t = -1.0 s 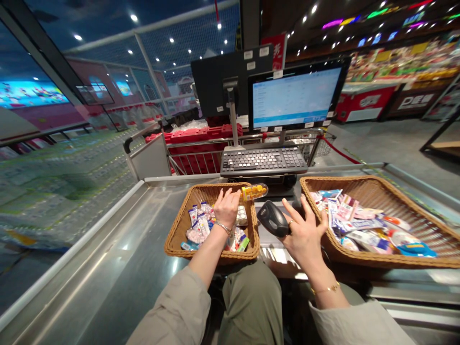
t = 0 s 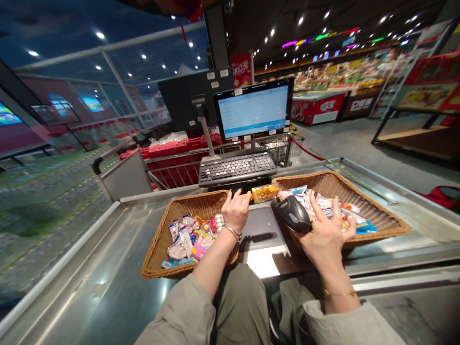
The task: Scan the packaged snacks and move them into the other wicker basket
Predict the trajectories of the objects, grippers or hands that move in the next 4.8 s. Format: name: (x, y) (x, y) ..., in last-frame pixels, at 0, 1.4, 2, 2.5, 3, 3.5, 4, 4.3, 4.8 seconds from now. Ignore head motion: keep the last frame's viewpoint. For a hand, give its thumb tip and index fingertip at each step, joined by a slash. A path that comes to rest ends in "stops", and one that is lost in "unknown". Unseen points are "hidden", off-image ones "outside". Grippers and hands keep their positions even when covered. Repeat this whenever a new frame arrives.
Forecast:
black handheld barcode scanner: (293, 214) (328, 213) (296, 210) (267, 207) (261, 213) (262, 215) (261, 215) (260, 215) (255, 217)
yellow candy pack: (264, 193) (301, 206) stops
pink snack pack: (199, 251) (199, 251) (199, 251) (200, 252) (201, 253) (202, 255) (208, 226) (210, 210) (220, 202)
left hand: (248, 198)/(251, 194) (291, 210)/(288, 188) (247, 219)/(242, 198) (218, 229)/(215, 210) (208, 256)/(213, 236) (200, 261)/(207, 251) (203, 229)/(209, 221) (203, 217)/(206, 207) (216, 210)/(215, 198)
right hand: (300, 221)/(298, 212) (325, 219)/(329, 217) (296, 217)/(300, 210) (271, 215)/(270, 209) (265, 222)/(265, 218) (265, 222)/(265, 218) (265, 222)/(264, 217) (263, 223)/(262, 217) (260, 224)/(259, 218)

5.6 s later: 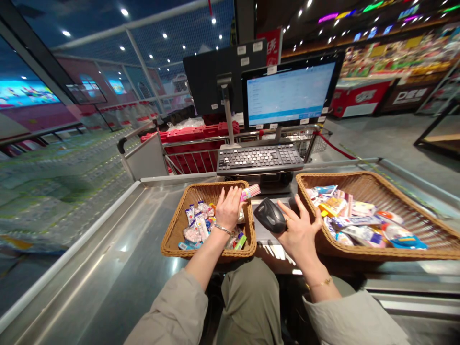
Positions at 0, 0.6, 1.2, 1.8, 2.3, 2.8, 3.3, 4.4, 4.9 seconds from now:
black handheld barcode scanner: (270, 216) (270, 216) (270, 217) (274, 214) (295, 212) (336, 210) (391, 217) (401, 219) (353, 205)
pink snack pack: (250, 193) (250, 193) (251, 193) (252, 194) (262, 191) (298, 189) (336, 196) (344, 190) (344, 190)
left hand: (243, 201)/(242, 189) (244, 201)/(242, 189) (244, 201)/(243, 189) (246, 202)/(244, 189) (255, 201)/(255, 187) (287, 198)/(289, 184) (318, 200)/(324, 190) (337, 213)/(331, 188) (294, 214)/(288, 188)
right hand: (278, 222)/(274, 216) (276, 222)/(274, 216) (275, 221)/(273, 217) (287, 224)/(278, 209) (302, 218)/(300, 208) (335, 217)/(347, 203) (385, 224)/(405, 216) (396, 225)/(401, 226) (350, 213)/(364, 202)

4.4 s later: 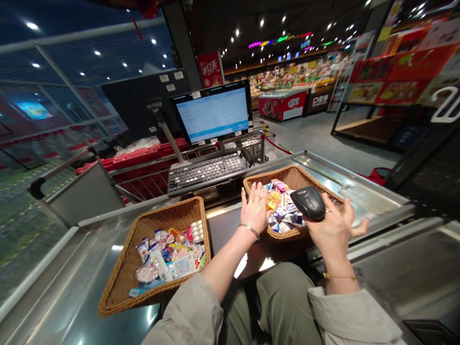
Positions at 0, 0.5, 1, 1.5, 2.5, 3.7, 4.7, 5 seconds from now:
black handheld barcode scanner: (308, 202) (278, 200) (248, 206) (236, 211) (238, 214) (237, 214) (225, 220) (224, 221)
white packet with red edge: (183, 266) (183, 266) (183, 266) (183, 266) (183, 259) (187, 245) (182, 222) (181, 219)
left hand: (273, 208)/(266, 188) (242, 219)/(233, 197) (192, 233)/(183, 213) (186, 262)/(185, 237) (189, 248)/(186, 243) (188, 260)/(190, 233) (184, 228)/(188, 211) (185, 225)/(188, 208)
right hand: (305, 209)/(310, 207) (276, 208)/(285, 195) (247, 214)/(252, 203) (236, 219)/(240, 212) (237, 220)/(241, 214) (238, 221)/(242, 217) (230, 224)/(230, 220) (230, 225)/(228, 219)

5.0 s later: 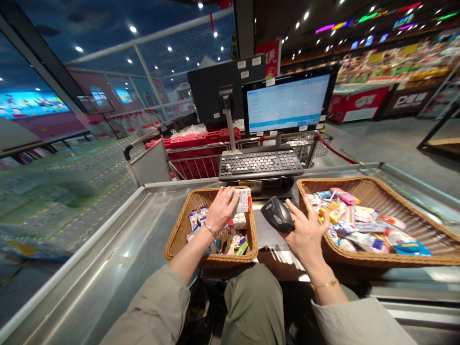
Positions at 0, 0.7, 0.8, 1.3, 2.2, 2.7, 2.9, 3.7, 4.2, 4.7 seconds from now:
black handheld barcode scanner: (277, 215) (282, 214) (282, 214) (282, 215) (327, 216) (380, 221) (401, 226) (453, 238) (417, 227) (344, 205)
white packet with red edge: (242, 200) (254, 197) (254, 198) (255, 199) (286, 196) (319, 197) (331, 199) (370, 218) (370, 224) (370, 224)
left hand: (234, 207)/(241, 193) (242, 204)/(252, 189) (243, 204)/(252, 189) (245, 205)/(254, 189) (270, 204)/(284, 185) (302, 205)/(316, 186) (313, 207)/(326, 188) (354, 223)/(351, 197) (314, 222)/(311, 198) (242, 214)/(241, 199)
right hand: (285, 220)/(281, 214) (289, 221)/(285, 214) (291, 221)/(285, 214) (291, 222)/(287, 216) (327, 223)/(332, 210) (374, 228)/(387, 218) (393, 232)/(406, 224) (438, 241)/(446, 242) (404, 234)/(413, 234) (337, 214)/(346, 209)

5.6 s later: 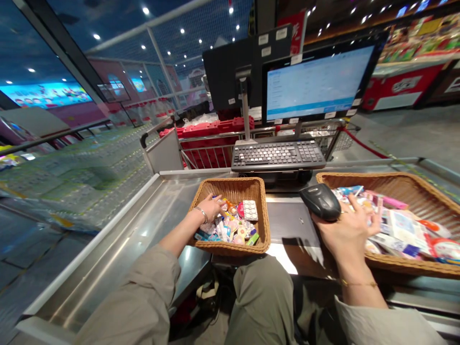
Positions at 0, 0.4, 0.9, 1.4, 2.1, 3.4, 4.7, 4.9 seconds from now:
black handheld barcode scanner: (321, 202) (321, 203) (321, 204) (323, 204) (324, 205) (307, 207) (311, 206) (314, 206)
long white and blue snack stick: (224, 232) (224, 232) (236, 227) (240, 226) (246, 211) (295, 181) (320, 180) (327, 179)
left hand: (212, 219)/(224, 218) (214, 223)/(221, 221) (226, 227)/(230, 220) (231, 231)/(233, 226) (235, 217)/(235, 214) (263, 188)/(269, 181) (278, 186)/(284, 179) (281, 186)/(287, 179)
right hand: (316, 208)/(322, 203) (318, 210)/(323, 204) (318, 212)/(323, 209) (319, 212)/(323, 207) (320, 212)/(325, 208) (311, 215)/(311, 211) (316, 215)/(315, 208) (320, 216)/(317, 209)

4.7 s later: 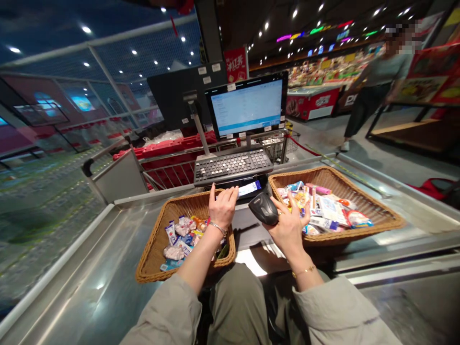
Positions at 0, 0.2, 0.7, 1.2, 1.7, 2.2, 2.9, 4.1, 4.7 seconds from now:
black handheld barcode scanner: (264, 208) (266, 208) (268, 209) (269, 210) (292, 206) (352, 205) (384, 209) (285, 196) (265, 200)
long white and blue snack stick: (249, 189) (251, 187) (253, 187) (252, 187) (266, 184) (300, 184) (326, 183) hidden hidden
left hand: (236, 196)/(240, 188) (238, 195)/(242, 188) (240, 195)/(244, 187) (241, 194)/(243, 186) (254, 190)/(257, 182) (283, 188)/(289, 181) (305, 186)/(310, 178) (215, 214)/(217, 203) (223, 231)/(224, 216)
right hand: (268, 216)/(267, 210) (271, 216)/(268, 210) (271, 216)/(272, 213) (272, 217)/(273, 211) (292, 213)/(297, 200) (344, 211)/(357, 203) (372, 213)/(380, 211) (277, 203)/(287, 196) (262, 206)/(267, 199)

